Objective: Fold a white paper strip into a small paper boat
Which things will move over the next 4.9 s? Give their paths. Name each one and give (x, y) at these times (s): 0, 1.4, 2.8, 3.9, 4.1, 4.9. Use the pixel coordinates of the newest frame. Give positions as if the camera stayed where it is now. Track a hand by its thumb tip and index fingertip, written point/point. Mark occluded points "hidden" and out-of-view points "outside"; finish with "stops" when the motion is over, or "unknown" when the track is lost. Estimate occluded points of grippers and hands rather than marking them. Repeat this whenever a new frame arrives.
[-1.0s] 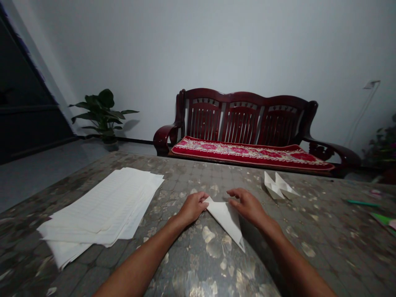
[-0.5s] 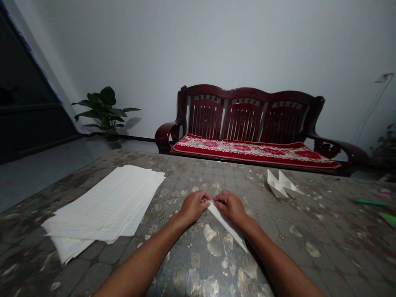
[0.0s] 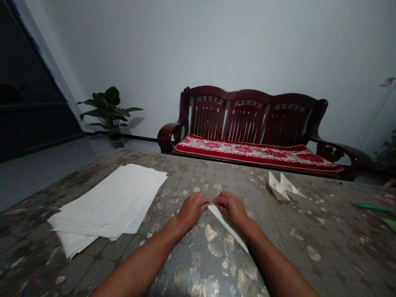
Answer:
folded white paper: (223, 220) (219, 215) (224, 202) stops
left hand: (208, 204)/(211, 206) (206, 211)/(208, 209) (202, 218)/(208, 216) (205, 221)/(219, 213) (203, 222)/(216, 214) (208, 223)/(219, 216)
right hand: (218, 204)/(211, 205) (221, 209)/(216, 209) (248, 207)/(241, 198) (230, 218)/(230, 203) (230, 220)/(232, 204) (235, 220)/(237, 203)

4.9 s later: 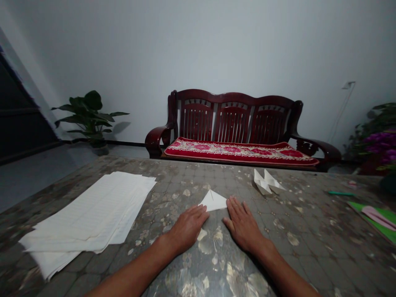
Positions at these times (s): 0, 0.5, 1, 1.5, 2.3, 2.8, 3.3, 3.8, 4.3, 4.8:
folded white paper: (213, 201) (215, 201) (220, 201) (216, 188) (217, 201) (214, 208) stops
left hand: (198, 224)/(209, 216) (200, 211)/(209, 207) (210, 210)/(218, 199) (207, 201)/(213, 185) (209, 196)/(212, 191) (203, 201)/(207, 198) (202, 204)/(210, 202) (207, 208)/(210, 206) (208, 210)/(210, 207) (206, 212)/(207, 212)
right hand: (224, 218)/(226, 202) (234, 204)/(229, 195) (235, 208)/(230, 193) (225, 201)/(230, 187) (222, 202)/(215, 193) (226, 206)/(217, 190) (223, 207)/(213, 197) (223, 208)/(214, 196) (221, 214)/(221, 216) (221, 215)/(220, 216)

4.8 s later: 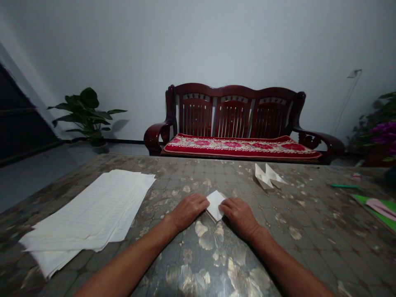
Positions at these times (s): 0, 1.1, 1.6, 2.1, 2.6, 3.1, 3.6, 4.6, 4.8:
left hand: (206, 207)/(207, 208) (203, 206)/(204, 207) (204, 207)/(206, 206) (203, 211)/(208, 208) (210, 216)/(214, 212) (213, 219)/(216, 212) (215, 218)/(215, 212) (216, 217)/(216, 216) (216, 219)/(216, 217)

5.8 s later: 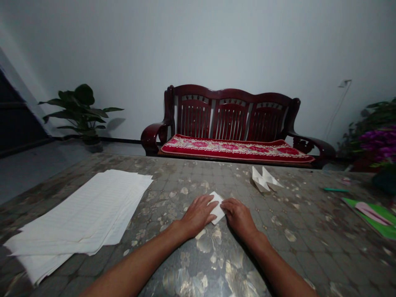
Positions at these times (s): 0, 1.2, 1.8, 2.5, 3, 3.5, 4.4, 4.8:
left hand: (214, 217)/(218, 205) (212, 217)/(209, 196) (199, 202)/(200, 190) (201, 205)/(206, 195) (203, 210)/(207, 201) (203, 206)/(204, 208) (197, 202)/(198, 204) (198, 202)/(197, 206)
right hand: (226, 207)/(219, 208) (222, 216)/(220, 199) (233, 202)/(228, 192) (227, 209)/(222, 196) (228, 214)/(219, 202) (222, 210)/(215, 204) (223, 204)/(224, 209) (224, 204)/(226, 209)

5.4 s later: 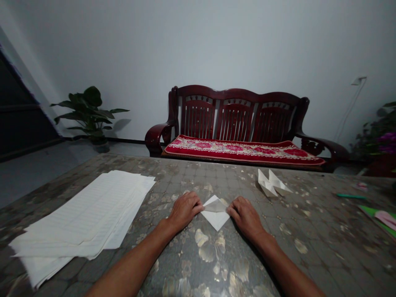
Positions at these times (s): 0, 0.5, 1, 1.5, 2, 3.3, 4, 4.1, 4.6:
right hand: (229, 207)/(231, 213) (229, 207)/(231, 212) (229, 207)/(232, 212) (230, 207)/(232, 212) (230, 206)/(232, 211) (230, 205)/(233, 211) (229, 204)/(233, 211) (229, 205)/(234, 212) (226, 210)/(219, 203)

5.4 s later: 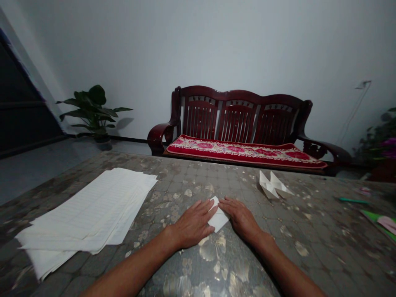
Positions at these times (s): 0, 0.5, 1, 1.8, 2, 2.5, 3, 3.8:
right hand: (228, 212)/(216, 206) (225, 202)/(220, 202) (222, 201)/(222, 204) stops

